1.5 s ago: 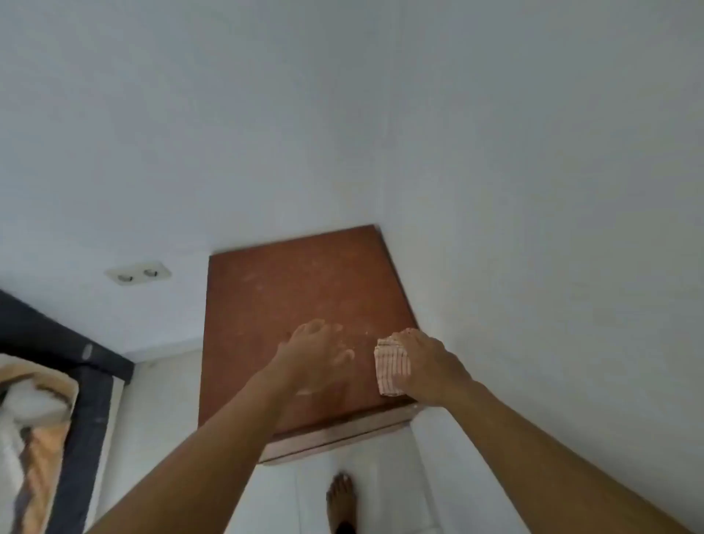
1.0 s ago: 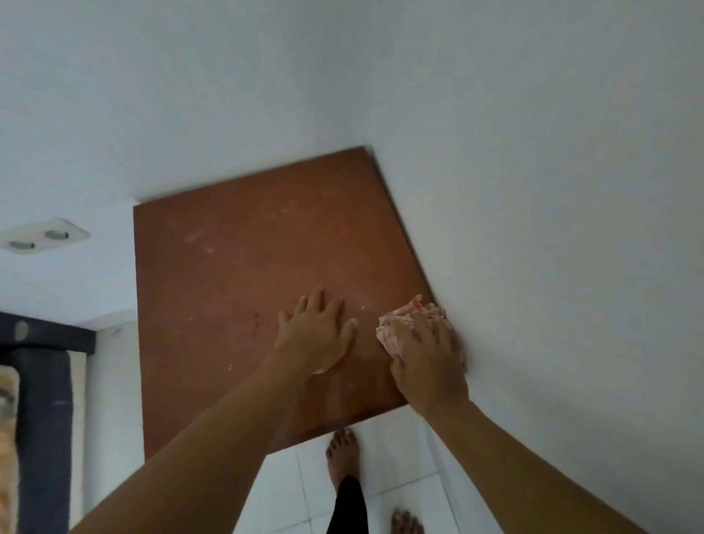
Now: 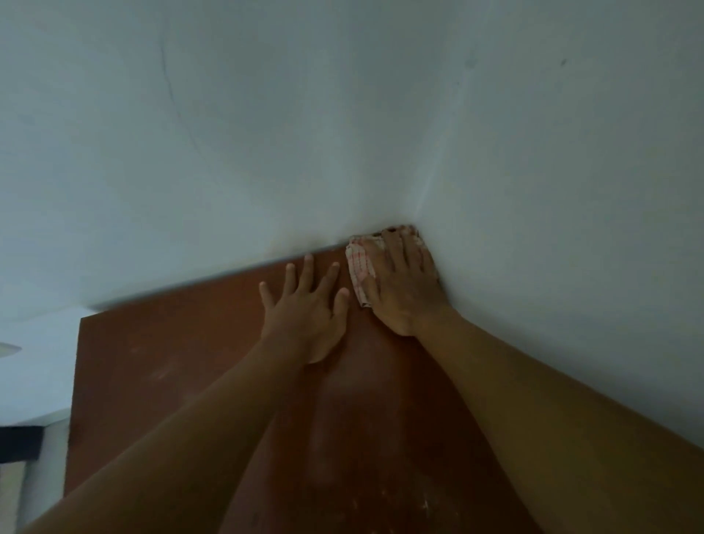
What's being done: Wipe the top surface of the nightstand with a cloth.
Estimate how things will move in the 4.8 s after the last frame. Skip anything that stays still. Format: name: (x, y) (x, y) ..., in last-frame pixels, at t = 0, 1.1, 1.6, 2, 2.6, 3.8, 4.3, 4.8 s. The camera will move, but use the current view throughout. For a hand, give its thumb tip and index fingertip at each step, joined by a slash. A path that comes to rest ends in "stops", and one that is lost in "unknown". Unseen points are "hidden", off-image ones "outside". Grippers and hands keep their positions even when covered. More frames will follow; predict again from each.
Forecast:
red and white checked cloth: (381, 262) (453, 431) outside outside (358, 316) (355, 324) (414, 501) outside
left hand: (345, 290)/(336, 260) (405, 386)/(378, 346) outside/(397, 467) outside/(388, 508) (315, 362)/(301, 325) (300, 310)/(290, 285) (337, 464)/(322, 405) outside
right hand: (367, 274)/(370, 237) (434, 463)/(433, 395) outside outside (405, 358)/(379, 296) (328, 341)/(329, 297) (375, 533)/(379, 460) outside

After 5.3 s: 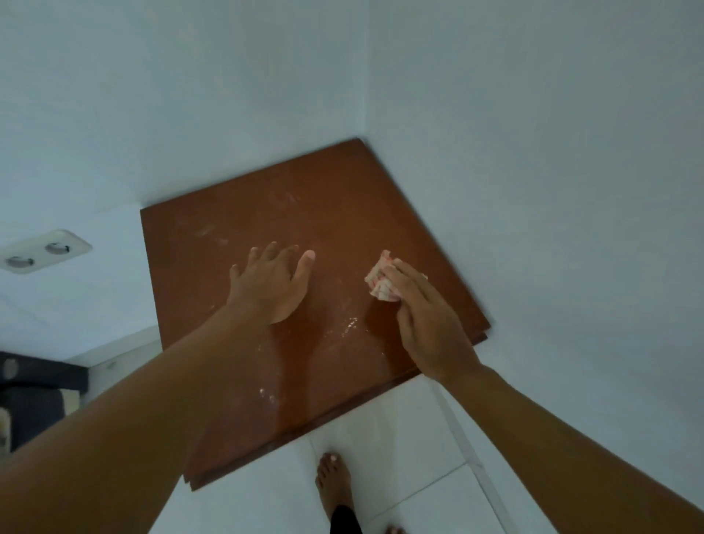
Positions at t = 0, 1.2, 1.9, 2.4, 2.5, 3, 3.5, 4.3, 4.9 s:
red and white checked cloth: (386, 279) (282, 178) (322, 252) (379, 361) (392, 386) (373, 344) (229, 174) (246, 195) (281, 257)
left hand: (309, 252)/(296, 244) (252, 190)/(252, 183) (280, 241)/(271, 230) (303, 314)/(289, 294) (308, 324)/(293, 303) (283, 299)/(270, 281) (202, 209)/(206, 207) (208, 200)/(212, 189) (240, 244)/(236, 232)
right hand: (409, 303)/(388, 267) (268, 187)/(263, 166) (304, 269)/(299, 239) (391, 392)/(362, 362) (430, 426)/(385, 388) (400, 365)/(373, 332) (253, 186)/(232, 166) (227, 201)/(227, 180) (259, 272)/(259, 242)

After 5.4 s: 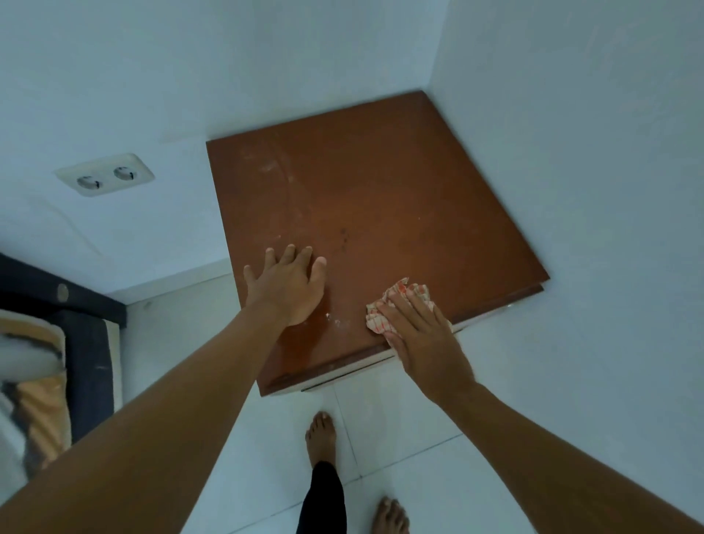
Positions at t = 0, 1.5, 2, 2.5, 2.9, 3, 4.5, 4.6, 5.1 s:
red and white checked cloth: (398, 308) (267, 146) (277, 160) (313, 237) (358, 331) (369, 350) (236, 147) (243, 151) (242, 159)
left hand: (323, 257)/(311, 245) (233, 154)/(233, 144) (237, 151)/(232, 144) (259, 225)/(253, 211) (257, 282)/(249, 262) (255, 289)/(247, 269) (225, 141)/(216, 128) (240, 143)/(230, 130) (248, 155)/(232, 141)
right hand: (392, 330)/(384, 303) (250, 147)/(248, 128) (257, 167)/(258, 146) (291, 249)/(291, 219) (356, 358)/(337, 327) (386, 376)/(356, 346) (282, 140)/(277, 128) (288, 153)/(283, 140) (291, 157)/(282, 139)

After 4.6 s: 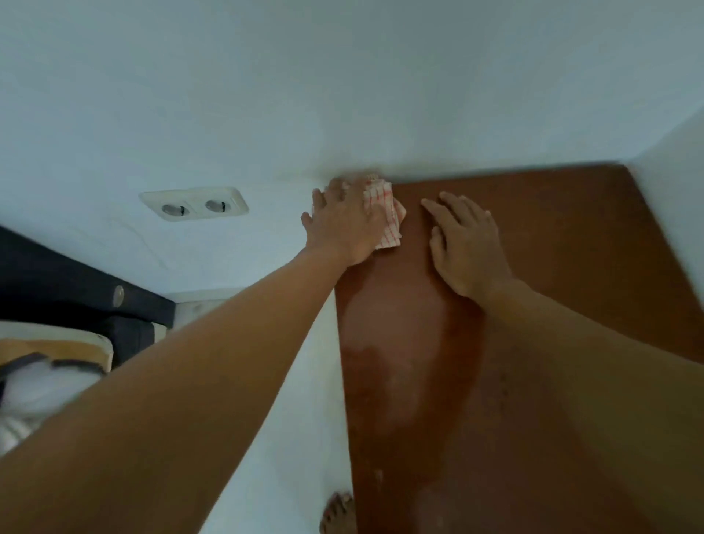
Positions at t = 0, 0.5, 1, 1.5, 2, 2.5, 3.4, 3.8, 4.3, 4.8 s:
red and white checked cloth: (374, 212) (370, 224) (387, 341) outside outside (404, 250) (369, 248) (379, 373) outside outside
left hand: (377, 206)/(361, 179) (383, 224)/(361, 194) (417, 352)/(384, 307) outside/(416, 523) outside (407, 264)/(387, 246) (394, 262)/(367, 230) (405, 396)/(377, 351) outside/(390, 513) outside
right hand: (437, 231)/(428, 205) (436, 235)/(427, 204) (483, 372)/(462, 333) (518, 509)/(499, 451) (545, 532)/(520, 472) (463, 280)/(448, 246) (446, 253)/(429, 230) (459, 362)/(440, 326) (520, 488)/(501, 431) outside

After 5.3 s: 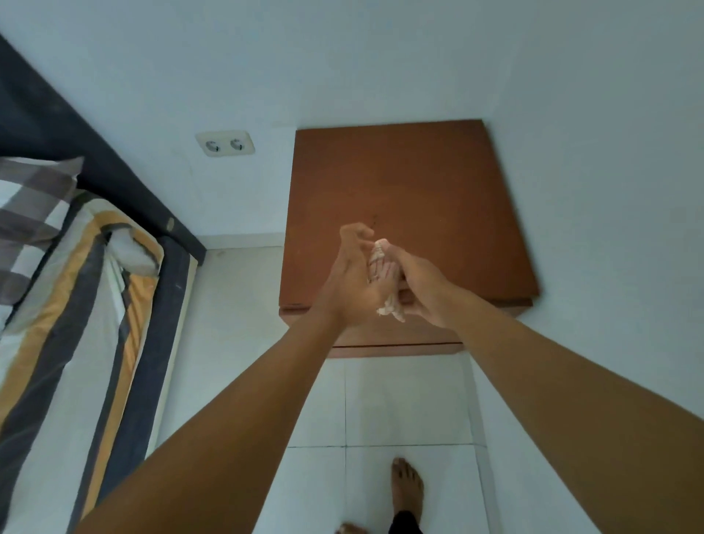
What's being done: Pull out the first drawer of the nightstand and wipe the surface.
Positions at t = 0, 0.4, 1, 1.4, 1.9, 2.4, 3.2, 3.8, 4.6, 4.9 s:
red and white checked cloth: (385, 277) (415, 305) (400, 345) stops
left hand: (392, 275)/(372, 239) (333, 293)/(348, 279) (302, 350)/(297, 310) (315, 335)/(296, 297) (315, 322)/(297, 286) (296, 306)/(276, 286) (305, 341)/(288, 298) (300, 302)/(279, 298) (305, 348)/(292, 308) (301, 347)/(295, 307)
right hand: (379, 247)/(369, 270) (411, 293)/(403, 280) (381, 344)/(399, 304) (380, 342)/(396, 303) (371, 338)/(396, 298) (372, 342)/(397, 300) stops

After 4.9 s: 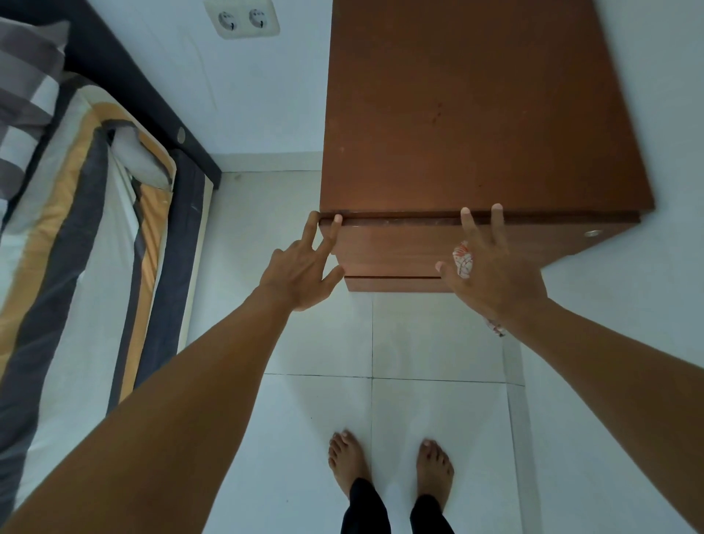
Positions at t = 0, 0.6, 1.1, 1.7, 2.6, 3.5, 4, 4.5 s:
red and white checked cloth: (463, 263) (463, 263) (464, 261) (465, 263) (457, 248) (357, 247) (441, 254) (548, 258)
brown wooden drawer with lock: (451, 246) (451, 246) (451, 246) (451, 246) (484, 259) (479, 259) (502, 262) (504, 264)
left hand: (345, 263)/(339, 214) (353, 260)/(335, 206) (360, 246)/(338, 195) (352, 218)/(338, 189) (330, 248)/(324, 225) (351, 256)/(340, 237) (395, 265)/(364, 233) (391, 269)/(363, 232)
right hand: (437, 263)/(466, 210) (438, 265)/(466, 210) (438, 261)/(466, 207) (438, 265)/(469, 208) (442, 255)/(460, 216) (366, 270)/(365, 241) (454, 278)/(448, 227) (557, 259)/(549, 234)

